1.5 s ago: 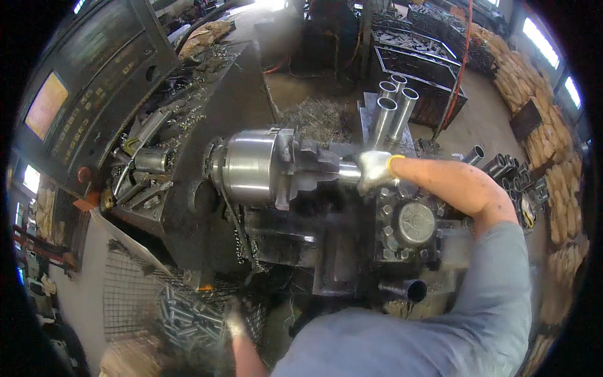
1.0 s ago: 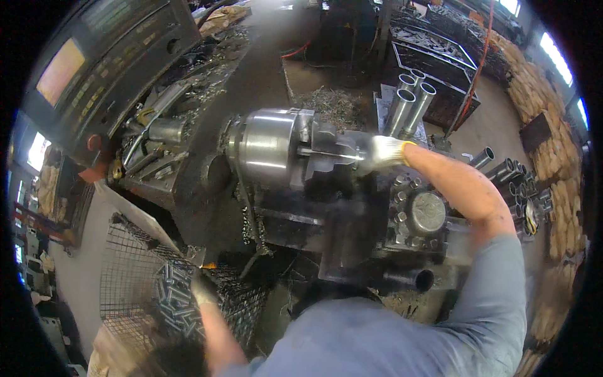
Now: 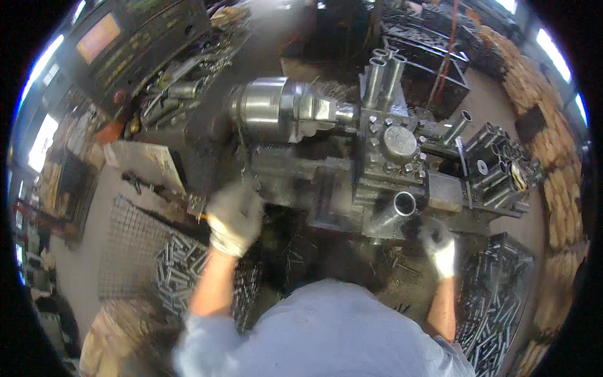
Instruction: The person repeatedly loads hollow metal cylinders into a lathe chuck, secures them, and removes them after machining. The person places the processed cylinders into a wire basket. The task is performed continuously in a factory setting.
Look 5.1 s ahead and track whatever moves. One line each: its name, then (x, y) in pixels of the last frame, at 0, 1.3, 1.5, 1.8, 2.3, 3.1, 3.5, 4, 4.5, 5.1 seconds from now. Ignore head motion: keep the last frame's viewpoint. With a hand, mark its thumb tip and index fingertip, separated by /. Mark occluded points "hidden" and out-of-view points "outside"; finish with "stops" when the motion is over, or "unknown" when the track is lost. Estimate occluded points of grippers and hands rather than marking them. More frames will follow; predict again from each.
hollow steel cylinder: (393, 212) outside outside outside outside outside outside outside outside outside
hollow steel cylinder: hidden outside outside outside outside outside hidden outside (183, 353) hidden
left hand: (250, 198)/(244, 183) outside outside outside outside outside unknown
right hand: (424, 233)/(429, 218) outside outside outside outside outside unknown

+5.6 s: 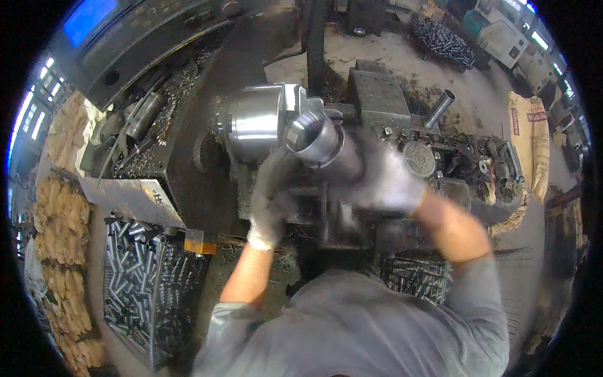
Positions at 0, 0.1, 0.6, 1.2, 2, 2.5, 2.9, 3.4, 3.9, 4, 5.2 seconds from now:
hollow steel cylinder: (318, 143) (345, 104) (341, 121) (348, 126) (348, 126) hidden hidden hidden hidden hidden hidden
split metal sleeve half: (337, 166) (355, 116) hidden hidden hidden hidden hidden hidden hidden hidden hidden
split metal sleeve half: (347, 151) (357, 99) hidden hidden hidden hidden hidden hidden hidden hidden hidden
left hand: (277, 181)/(289, 160) (267, 198)/(275, 177) (198, 267)/(209, 264) (191, 262)/(188, 259) (264, 129)/(248, 107) outside outside outside (158, 309)/(150, 304) (156, 302)/(147, 298) outside
right hand: (337, 188)/(340, 138) (374, 135)/(367, 99) (353, 141)/(354, 127) (387, 103)/(390, 100) (360, 276)/(344, 265) (271, 337)/(267, 333) (255, 363)/(253, 359) (217, 343)/(216, 339) (159, 217)/(161, 210) (160, 210)/(161, 204) (147, 327)/(151, 324)

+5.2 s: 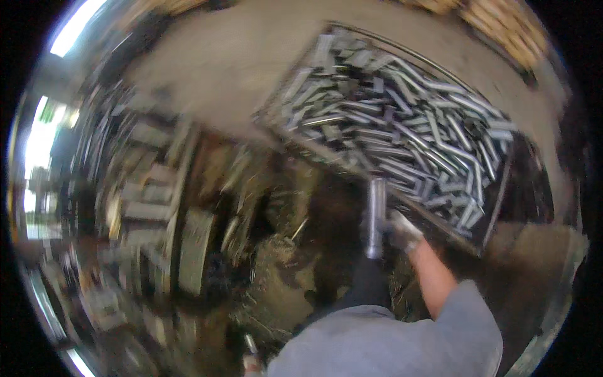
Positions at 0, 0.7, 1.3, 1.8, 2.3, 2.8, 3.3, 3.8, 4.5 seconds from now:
hollow steel cylinder: (127, 333) (127, 333) (127, 333) (127, 333) (124, 325) (116, 321) outside (180, 371) (156, 354)
hollow steel cylinder: (376, 218) (171, 339) (156, 354) (156, 354) (156, 354) (156, 354) (156, 354) (156, 354) outside
hollow steel cylinder: (251, 346) (167, 368) (157, 349) (152, 356) stops
split metal sleeve half: hidden hidden hidden hidden hidden hidden (176, 371) (188, 364) outside
split metal sleeve half: hidden hidden hidden hidden hidden hidden (172, 365) (179, 351) (179, 351)
left hand: (259, 340)/(251, 338) (182, 359)/(176, 358) (165, 343)/(156, 339) (152, 355)/(137, 358) (130, 345)/(115, 336) (127, 345)/(115, 345) (166, 365)/(167, 356) (177, 362)/(178, 353) (176, 375)/(177, 364)
right hand: (371, 228)/(366, 215) (178, 352)/(170, 338) (137, 340)/(125, 327) (114, 309)/(116, 307) (136, 318)/(134, 308) (119, 302)/(113, 296) outside/(180, 371) (197, 371)/(189, 360) (194, 353)/(187, 344)

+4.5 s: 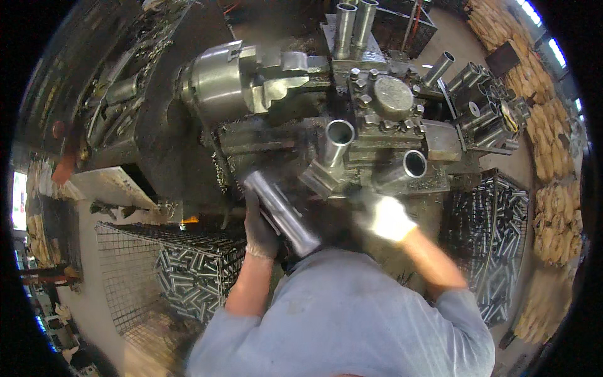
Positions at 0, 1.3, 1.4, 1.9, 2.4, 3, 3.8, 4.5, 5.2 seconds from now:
hollow steel cylinder: (400, 172) (400, 172) (400, 172) (400, 172) (400, 172) (397, 169) outside outside outside
hollow steel cylinder: (283, 213) (317, 72) (316, 70) (315, 70) (315, 70) (315, 70) hidden hidden hidden
left hand: (247, 192)/(273, 183) (194, 234)/(203, 228) (182, 240)/(192, 235) (177, 230)/(180, 231) (92, 100)/(73, 88) (306, 282)/(301, 279) (349, 374)/(350, 369) outside outside
right hand: (359, 210)/(360, 193) (329, 90)/(325, 75) (326, 87)/(328, 76) (360, 67)/(354, 49) (454, 180)/(458, 170) (390, 180)/(393, 164) outside outside outside

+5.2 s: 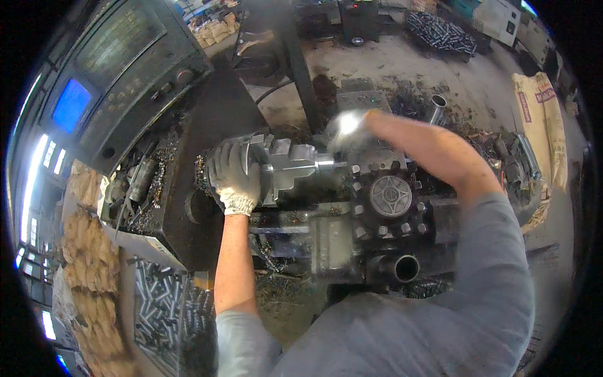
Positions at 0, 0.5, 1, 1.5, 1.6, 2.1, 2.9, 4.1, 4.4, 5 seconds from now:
hollow steel cylinder: (396, 268) (396, 268) (396, 268) (396, 268) (396, 268) (306, 291) (339, 141) (327, 164) (327, 164) hidden
hollow steel cylinder: (325, 162) (335, 155) (302, 252) (437, 316) (466, 329) hidden hidden hidden hidden hidden
split metal sleeve half: hidden hidden (322, 257) (322, 278) (320, 276) (305, 287) hidden hidden hidden hidden
split metal sleeve half: hidden hidden (331, 241) (341, 255) (341, 255) (337, 257) hidden hidden hidden hidden
left hand: (254, 167)/(238, 145) (260, 166)/(243, 144) (328, 243)/(331, 230) (314, 255)/(329, 254) (311, 254)/(327, 254) (301, 260)/(318, 261) (261, 268)/(263, 257) (198, 269)/(180, 264) (187, 115)/(158, 92) (266, 359)/(264, 357)
right hand: (345, 146)/(348, 139) (363, 157)/(365, 148) (343, 268)/(345, 227) (439, 341)/(449, 327) (464, 341)/(478, 327) (345, 275)/(344, 253) (367, 137)/(357, 122) (388, 250)/(383, 229) (373, 289)/(368, 274) (301, 327)/(295, 321)

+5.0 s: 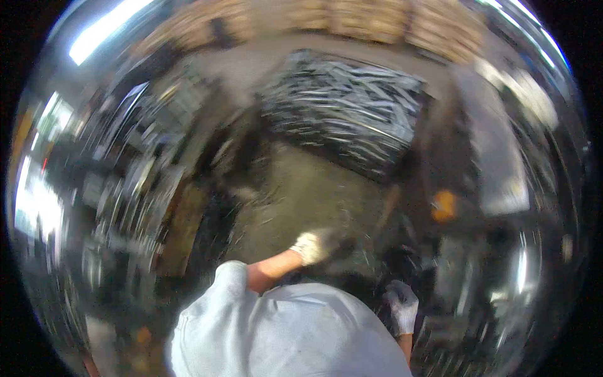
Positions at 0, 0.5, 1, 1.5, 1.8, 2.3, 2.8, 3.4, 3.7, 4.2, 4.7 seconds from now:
hollow steel cylinder: hidden hidden hidden hidden hidden (318, 89) (304, 80) (184, 177) (126, 210) stops
hollow steel cylinder: hidden hidden hidden hidden hidden (387, 82) (349, 93) (283, 118) (159, 125) (103, 176) (100, 185)
left hand: (336, 245)/(333, 238) (160, 335)/(162, 341) (162, 343)/(157, 346) (224, 235)/(224, 239) (272, 157)/(270, 156) (321, 103)/(319, 96) (309, 89)/(307, 90) (202, 181)/(194, 180) (143, 207)/(139, 209) (144, 232)/(134, 233) (103, 261)/(86, 258)
right hand: (389, 292)/(392, 284) (258, 229)/(263, 223) (160, 239)/(164, 243) (327, 171)/(328, 176) (365, 117)/(375, 114) (381, 82)/(383, 81) (371, 85)/(376, 82) (283, 120)/(283, 121) (166, 112)/(165, 108) (97, 176)/(94, 169) (103, 184)/(98, 177)

